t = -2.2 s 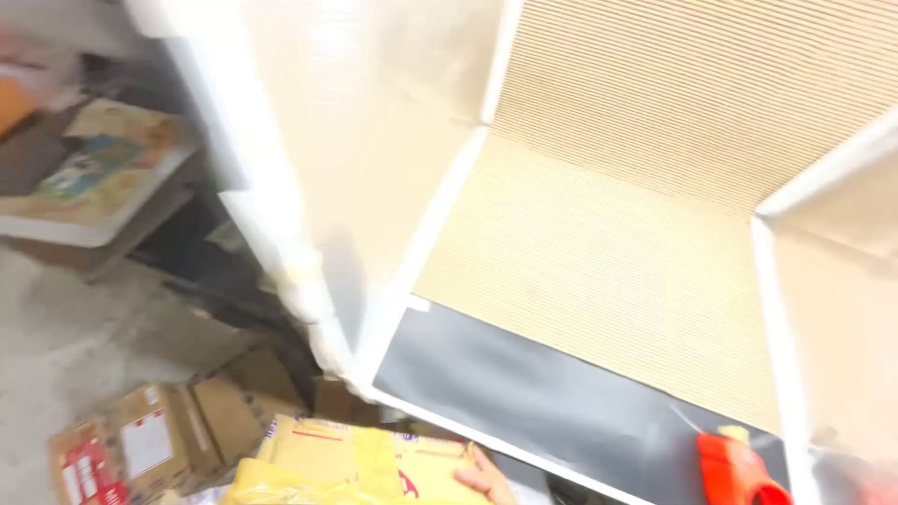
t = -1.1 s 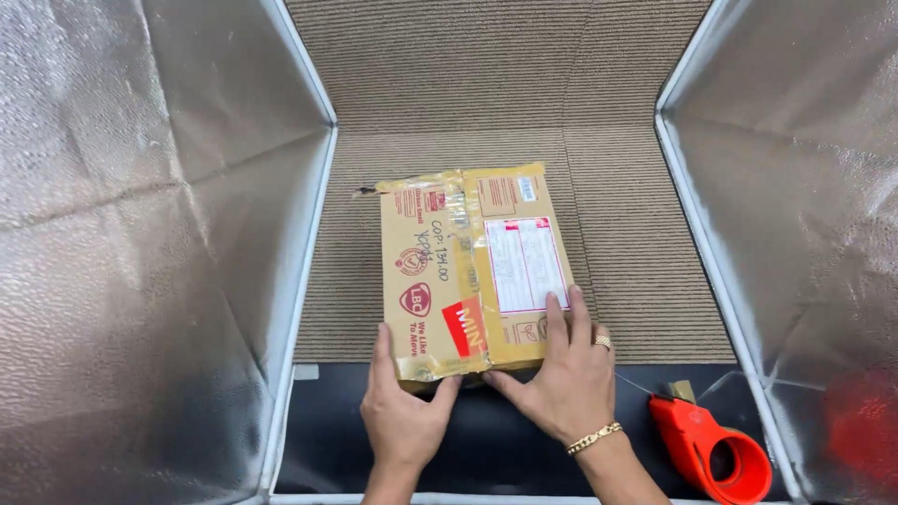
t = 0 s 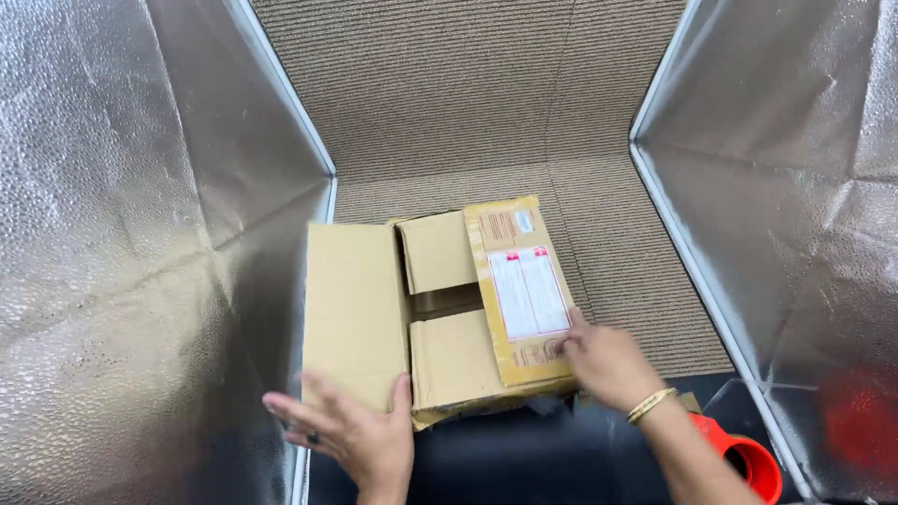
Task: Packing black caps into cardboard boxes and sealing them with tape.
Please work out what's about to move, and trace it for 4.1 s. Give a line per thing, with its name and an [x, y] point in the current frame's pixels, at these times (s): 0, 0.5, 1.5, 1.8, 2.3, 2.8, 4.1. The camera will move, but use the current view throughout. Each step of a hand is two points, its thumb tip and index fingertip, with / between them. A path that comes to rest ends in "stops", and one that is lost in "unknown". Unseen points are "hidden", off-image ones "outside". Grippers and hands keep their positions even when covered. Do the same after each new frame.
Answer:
brown cardboard box: [449, 311] [450, 310] [455, 317] [462, 306] [440, 318] [456, 324] [466, 282]
left hand: [410, 386]/[317, 368] [378, 331]/[345, 304] [582, 349]/[548, 346] [595, 451]/[548, 448] [494, 452]/[461, 347] [518, 411]/[547, 342] [470, 363]/[433, 375]
right hand: [562, 346]/[563, 358] [511, 315]/[552, 279] [539, 311]/[542, 277] [549, 301]/[561, 253] [523, 310]/[530, 277] [576, 347]/[588, 328] [593, 315]/[592, 314]

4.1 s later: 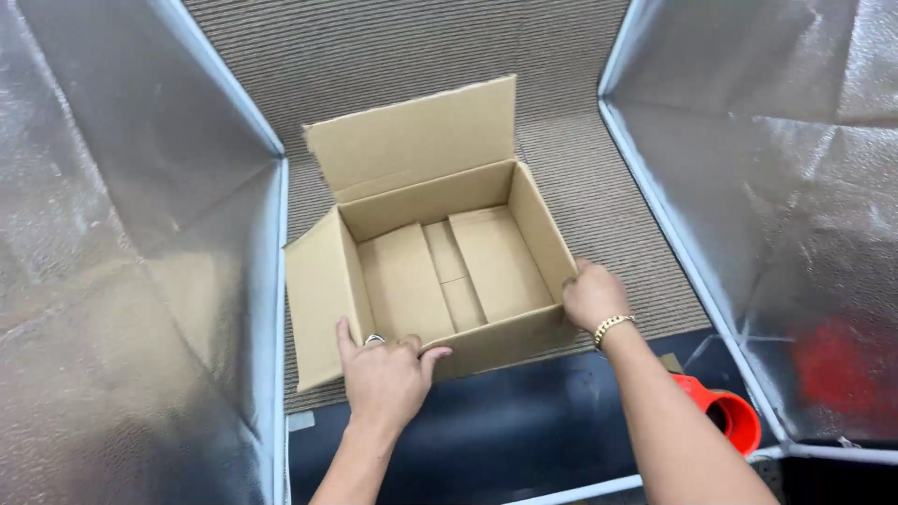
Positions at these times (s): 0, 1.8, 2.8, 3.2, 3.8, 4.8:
brown cardboard box: [438, 260] [434, 257] [448, 280] [462, 329] [472, 287] [487, 285]
black cap with white lettering: hidden outside [718, 445] [463, 256] [514, 268] [514, 268]
left hand: [448, 347]/[411, 362] [435, 352]/[398, 360] [472, 385]/[456, 360] [397, 398]/[415, 361] [468, 445]/[492, 384] [468, 340]/[442, 289]
right hand: [571, 283]/[570, 281] outside [843, 463]/[821, 434] [512, 164]/[491, 155] [526, 369]/[532, 334] [581, 251]/[629, 208]

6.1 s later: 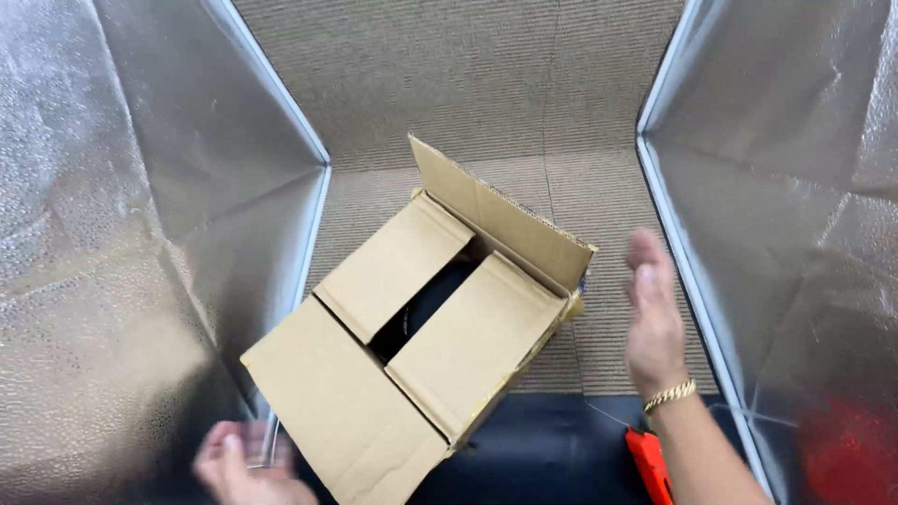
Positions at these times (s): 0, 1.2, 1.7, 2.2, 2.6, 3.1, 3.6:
brown cardboard box: [428, 323] [484, 296] [487, 311] [489, 318] [511, 334] [520, 334] [520, 334]
red tape dispenser: [651, 467] [651, 467] [651, 467] [685, 475] [521, 392] [527, 393] [528, 400]
left hand: [234, 440]/[224, 430] [474, 258]/[443, 195] [478, 254]/[451, 201] [478, 252]/[447, 205] [494, 288]/[456, 234] [509, 324]/[518, 331] [446, 197]/[449, 207]
right hand: [645, 270]/[641, 234] [548, 362]/[559, 340] [554, 408]/[564, 366] outside/[670, 498] [550, 417]/[538, 408] [552, 411]/[540, 406] [550, 417]/[541, 415]

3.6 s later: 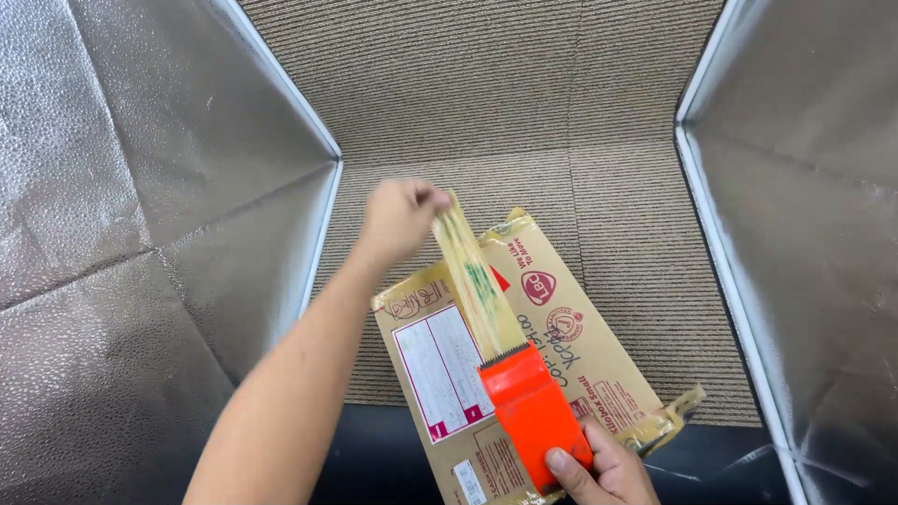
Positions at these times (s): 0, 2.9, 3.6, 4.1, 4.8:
brown cardboard box: [512, 358] [520, 338] [515, 338] [513, 333] [505, 367]
red tape dispenser: [535, 417] outside [580, 494] outside outside
left hand: [447, 199]/[450, 209] [564, 433]/[552, 369] [564, 435]/[555, 372] [559, 428]/[555, 365] [515, 346]/[492, 278]
right hand: [551, 448]/[543, 441] outside outside outside [547, 443]/[570, 413]

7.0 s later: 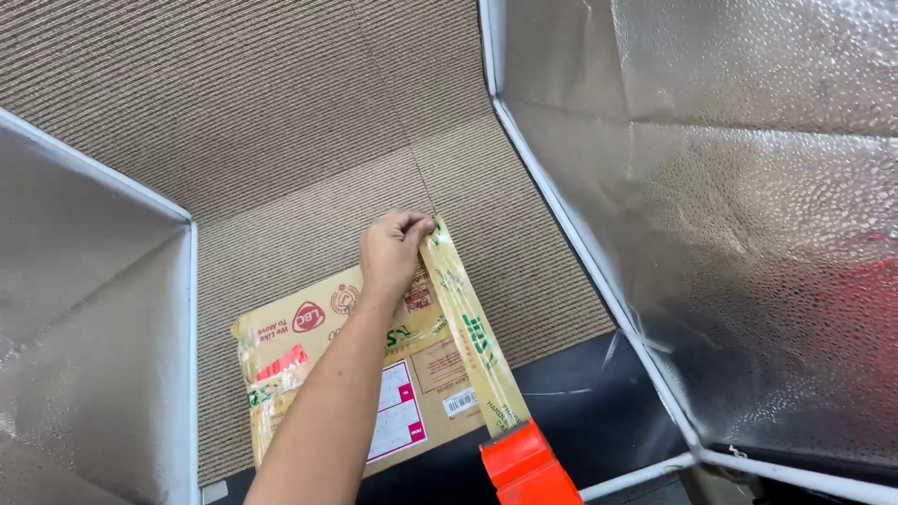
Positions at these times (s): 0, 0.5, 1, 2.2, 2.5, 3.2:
brown cardboard box: [372, 372] [374, 368] [384, 394] [385, 427] [384, 424] [372, 445]
red tape dispenser: hidden hidden [567, 466] [587, 437] [604, 422] [605, 431]
left hand: [430, 225]/[435, 223] [440, 229]/[440, 228] [404, 243]/[394, 242] [365, 272]/[337, 270] [366, 279]/[343, 276] [440, 336]/[435, 324]

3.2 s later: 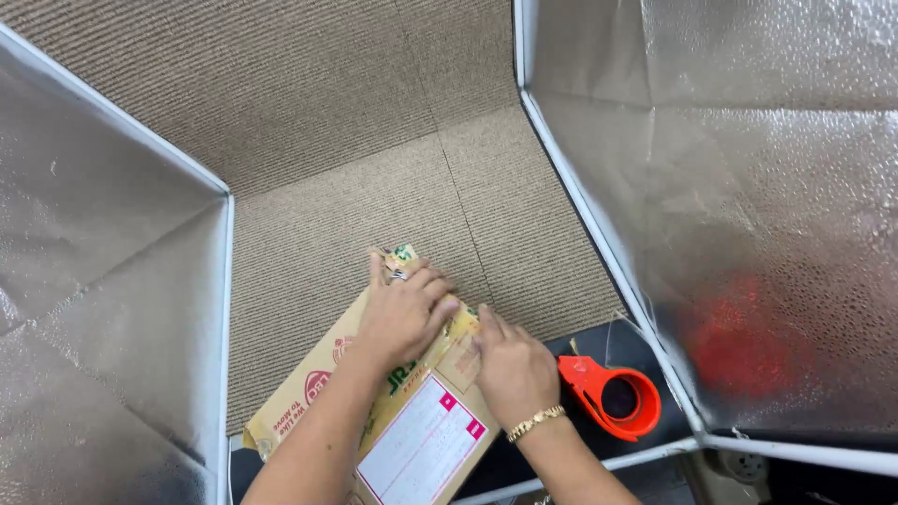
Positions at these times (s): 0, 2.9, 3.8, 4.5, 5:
brown cardboard box: [390, 393] [392, 340] [394, 365] [377, 375] [378, 376]
red tape dispenser: [610, 397] [567, 415] [615, 392] stops
left hand: [459, 297]/[454, 289] [417, 208]/[412, 238] [453, 280]/[453, 285] [407, 278]/[383, 234] [375, 466]/[306, 421]
right hand: [478, 334]/[484, 305] [547, 444]/[581, 428] [474, 334]/[485, 303] [475, 324]/[483, 306] [473, 317]/[484, 329]

